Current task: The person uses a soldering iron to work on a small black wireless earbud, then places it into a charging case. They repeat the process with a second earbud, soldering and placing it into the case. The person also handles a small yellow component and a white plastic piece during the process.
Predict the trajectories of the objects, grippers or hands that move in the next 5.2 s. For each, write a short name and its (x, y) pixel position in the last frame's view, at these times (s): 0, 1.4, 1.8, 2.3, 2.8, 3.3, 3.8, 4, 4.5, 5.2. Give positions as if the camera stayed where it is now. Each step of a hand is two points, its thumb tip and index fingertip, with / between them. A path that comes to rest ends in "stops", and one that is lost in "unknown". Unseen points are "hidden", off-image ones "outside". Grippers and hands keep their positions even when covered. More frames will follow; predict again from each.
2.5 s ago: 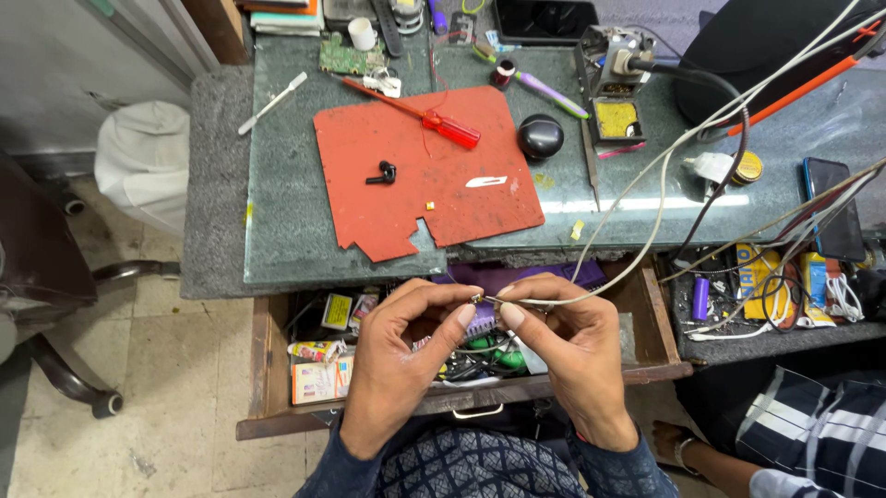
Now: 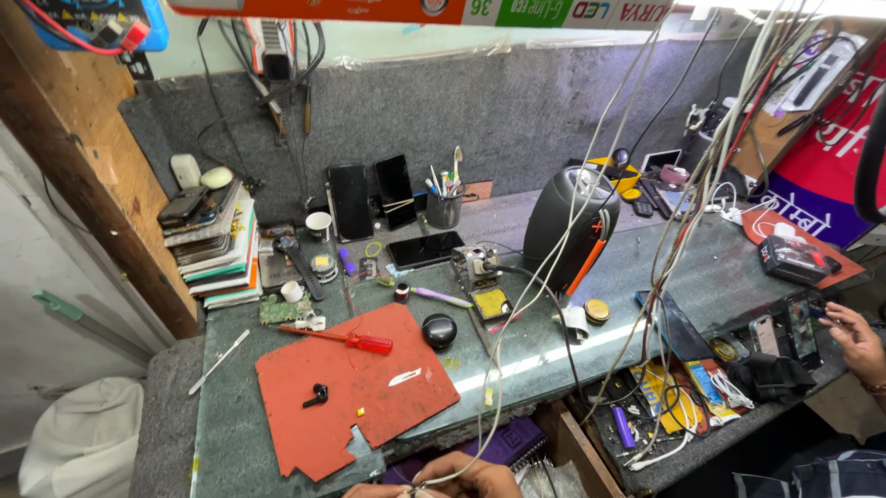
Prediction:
black wireless earbud: (317, 396) (317, 396) (317, 396) (317, 396) (317, 396) (342, 362) (340, 355) (338, 357) (340, 350) (355, 345)
black soldering iron: (512, 268) (512, 268) (512, 268) (512, 268) (512, 268) (512, 268) (538, 234) (539, 228) (564, 250) (611, 292)
small yellow component: hidden outside outside outside (358, 459) (385, 407) stops
pair of white test leads: (485, 440) (509, 439) (546, 396) (532, 417) (485, 269) stops
right hand: (425, 489)/(422, 474) outside outside outside/(503, 467) (479, 431)/(479, 418) (549, 338)/(550, 328) (524, 242)/(526, 227) (512, 224)/(511, 215) unknown

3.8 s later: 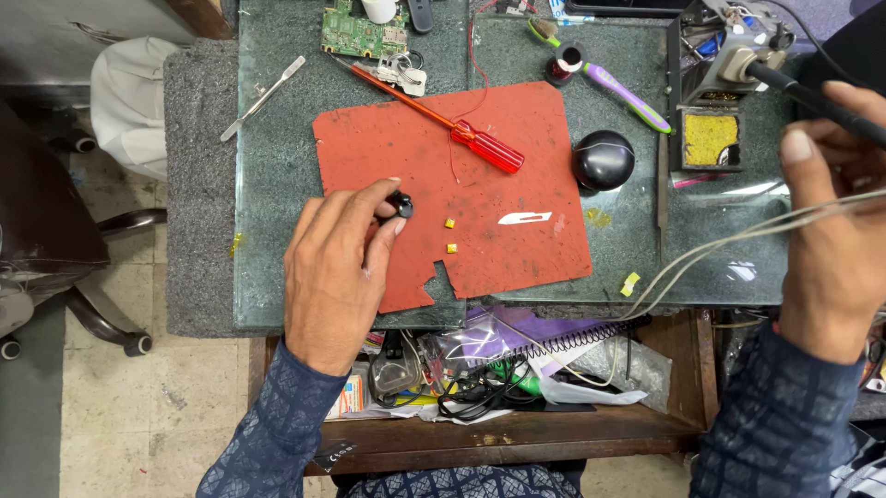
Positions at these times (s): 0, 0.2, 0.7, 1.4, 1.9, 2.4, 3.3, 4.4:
black wireless earbud: (399, 206) (393, 219) (396, 213) (421, 204) (433, 172) (439, 141) (444, 103) (471, 76)
black soldering iron: (817, 102) (831, 91) (854, 176) outside (627, 233) (629, 204) (641, 180) (671, 160)
left hand: (395, 224)/(390, 184) (385, 237)/(383, 190) (393, 233)/(387, 180) (427, 215)/(409, 161) (439, 171)/(412, 89) (441, 134)/(393, 32) (449, 84)/outside (492, 53)/outside
right hand: (795, 146)/(827, 111) (802, 91)/(814, 67) unknown

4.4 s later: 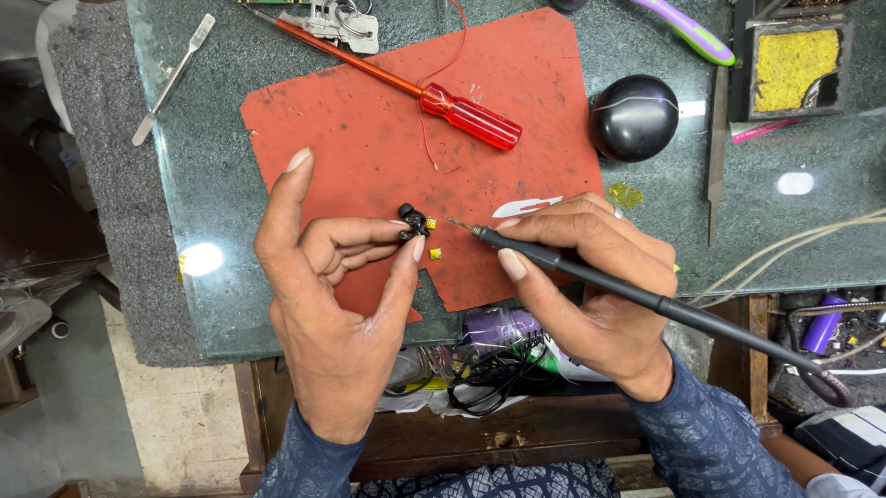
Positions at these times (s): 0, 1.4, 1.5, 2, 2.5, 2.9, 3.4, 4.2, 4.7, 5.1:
black wireless earbud: (413, 221) (430, 205) (433, 204) (446, 203) (455, 203) (477, 196) (493, 210) (503, 220) (507, 225) (504, 236)
black soldering iron: (616, 286) (621, 278) (623, 279) (596, 256) (559, 260) (577, 245) (584, 237) (595, 242) (606, 247) (607, 239)
left hand: (417, 248)/(302, 160) (431, 233)/(325, 141) (430, 233)/(325, 146) (438, 232)/(342, 149) (445, 234)/(344, 153) (450, 227)/(342, 137) (462, 228)/(349, 131) (471, 237)/(357, 134) (479, 247)/(389, 143) (484, 257)/(478, 225)
right hand: (513, 250)/(517, 226) (508, 238)/(514, 219) (506, 238)/(512, 219) (532, 211)/(518, 175) (508, 218)/(489, 183) (515, 208)/(506, 170) (515, 214)/(509, 166) (528, 227)/(526, 180) (534, 223)/(531, 178) (533, 222)/(533, 179)

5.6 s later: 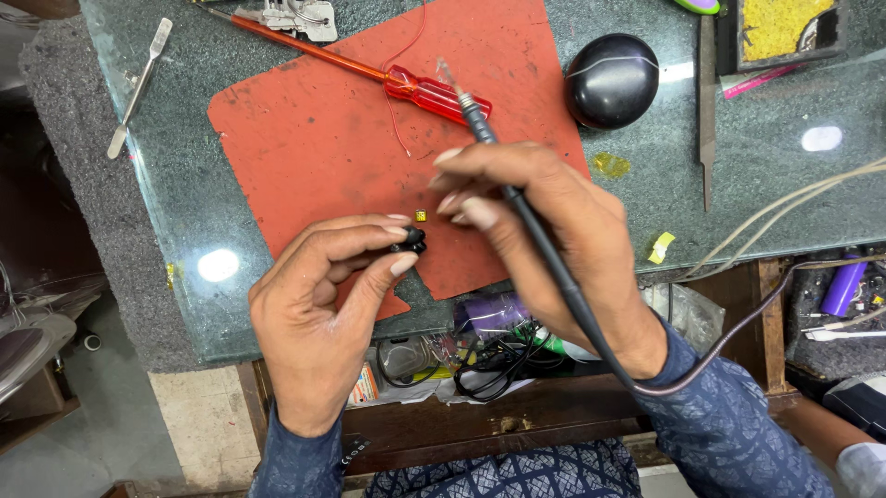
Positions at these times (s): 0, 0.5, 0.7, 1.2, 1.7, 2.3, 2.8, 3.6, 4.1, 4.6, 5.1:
black wireless earbud: (410, 241) (413, 227) (402, 236) (399, 243) (398, 225) (401, 276) (403, 316) (389, 325) (405, 323) (384, 293) (392, 238)
black soldering iron: (537, 235) (512, 248) (504, 254) (496, 255) (518, 245) (512, 283) (518, 315) (511, 331) (503, 337) (553, 313) (613, 267)
left hand: (403, 258)/(394, 235) (399, 248)/(387, 225) (397, 255)/(376, 232) (401, 260)/(391, 225) (388, 244)/(378, 217) (387, 309)/(385, 283) (387, 366)/(384, 332) (373, 375)/(370, 340) (375, 370)/(383, 339) (371, 321)/(366, 297) (389, 254)/(375, 223)
right hand: (470, 206)/(462, 167) (448, 224)/(437, 190) (437, 235)/(428, 198) (427, 253)/(417, 197) (458, 203)/(441, 172) (429, 277)/(430, 224) (430, 300)/(432, 256) (416, 307)/(419, 261) (430, 306)/(451, 280) (488, 250)/(474, 212) (518, 205)/(504, 171)

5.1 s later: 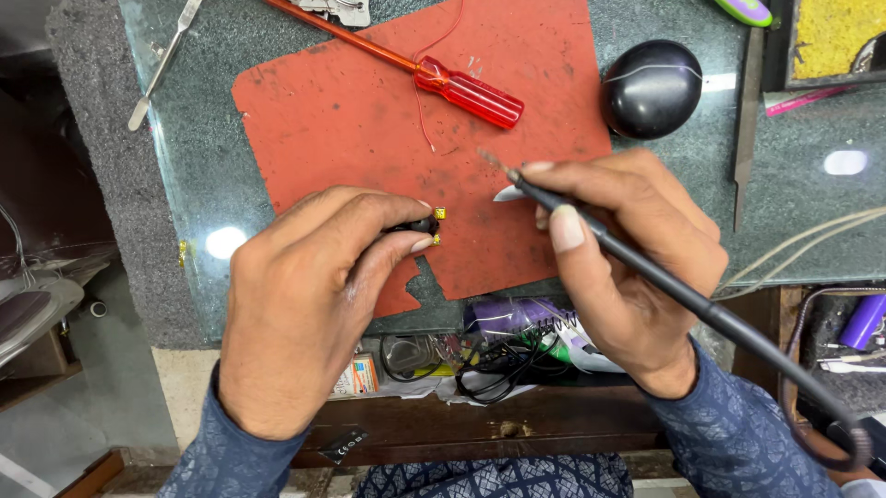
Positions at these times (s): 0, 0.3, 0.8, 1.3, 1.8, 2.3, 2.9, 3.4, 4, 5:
black wireless earbud: (425, 225) (429, 207) (424, 187) (421, 166) (417, 162) (411, 158) (415, 160) (404, 152) stops
black soldering iron: (651, 271) (658, 234) (632, 233) (616, 217) (599, 216) (581, 221) (583, 221) (580, 220) (576, 223) (589, 217)
left hand: (420, 241)/(410, 209) (427, 223)/(419, 194) (424, 202)/(410, 175) (423, 183)/(413, 155) (421, 180)/(413, 151) (412, 174)/(408, 157) (415, 176)/(412, 159) (410, 165)/(399, 143) (409, 172)/(403, 150) (403, 168)/(392, 146)
right hand: (558, 202)/(547, 166) (544, 201)/(557, 176) (519, 204)/(519, 178) (505, 187)/(512, 161) (489, 185)/(492, 155) (471, 182)/(473, 151) (474, 183)/(473, 151) (471, 182)/(469, 150) (467, 184)/(465, 151) (478, 171)/(478, 141)

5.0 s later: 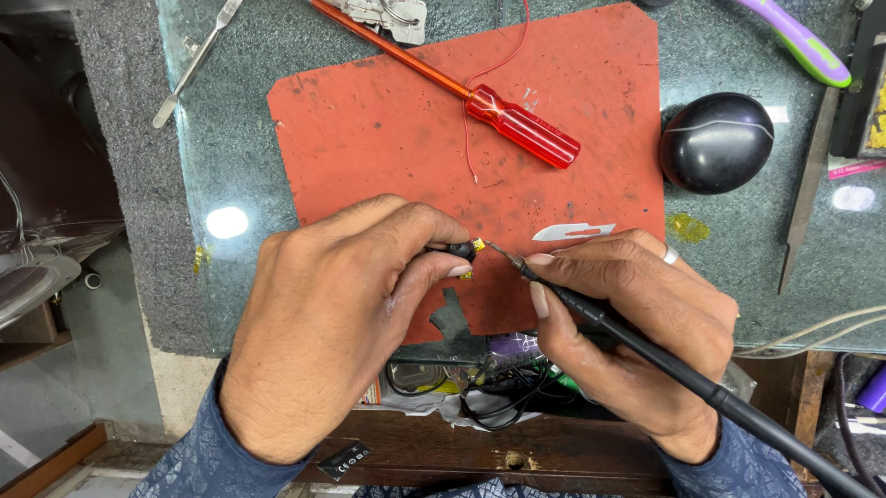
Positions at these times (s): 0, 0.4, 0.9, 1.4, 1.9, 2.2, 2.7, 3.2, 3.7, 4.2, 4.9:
black wireless earbud: (461, 250) (453, 255) (443, 262) (429, 272) (423, 272) (424, 273) (424, 273) (435, 275) (440, 272) (439, 269) (446, 269)
black soldering iron: (658, 356) (581, 346) (552, 348) (614, 377) (610, 431) (605, 421) (610, 408) (620, 410) (623, 405) (617, 407) (625, 407)
small yellow component: (479, 245) (472, 247) (466, 257) (454, 266) (452, 268) (451, 267) (449, 266) (455, 269) (460, 266) (460, 266) (467, 265)
left hand: (463, 267)/(453, 241) (442, 271)/(452, 243) (428, 278)/(441, 255) (420, 288)/(419, 263) (419, 288)/(415, 260) (412, 288)/(410, 257) (410, 290)/(410, 258) (420, 288)/(416, 261) (426, 286)/(421, 261) (434, 288)/(431, 257) (443, 286)/(437, 259)
right hand: (539, 278)/(546, 256) (508, 269)/(499, 241) (475, 266)/(474, 243) (551, 269)/(553, 207) (522, 338)/(540, 319) (503, 332)/(532, 323) (510, 319)/(542, 327) (516, 322)/(549, 331) (519, 323)/(552, 325) (513, 325)/(544, 323) (519, 326)/(554, 325)

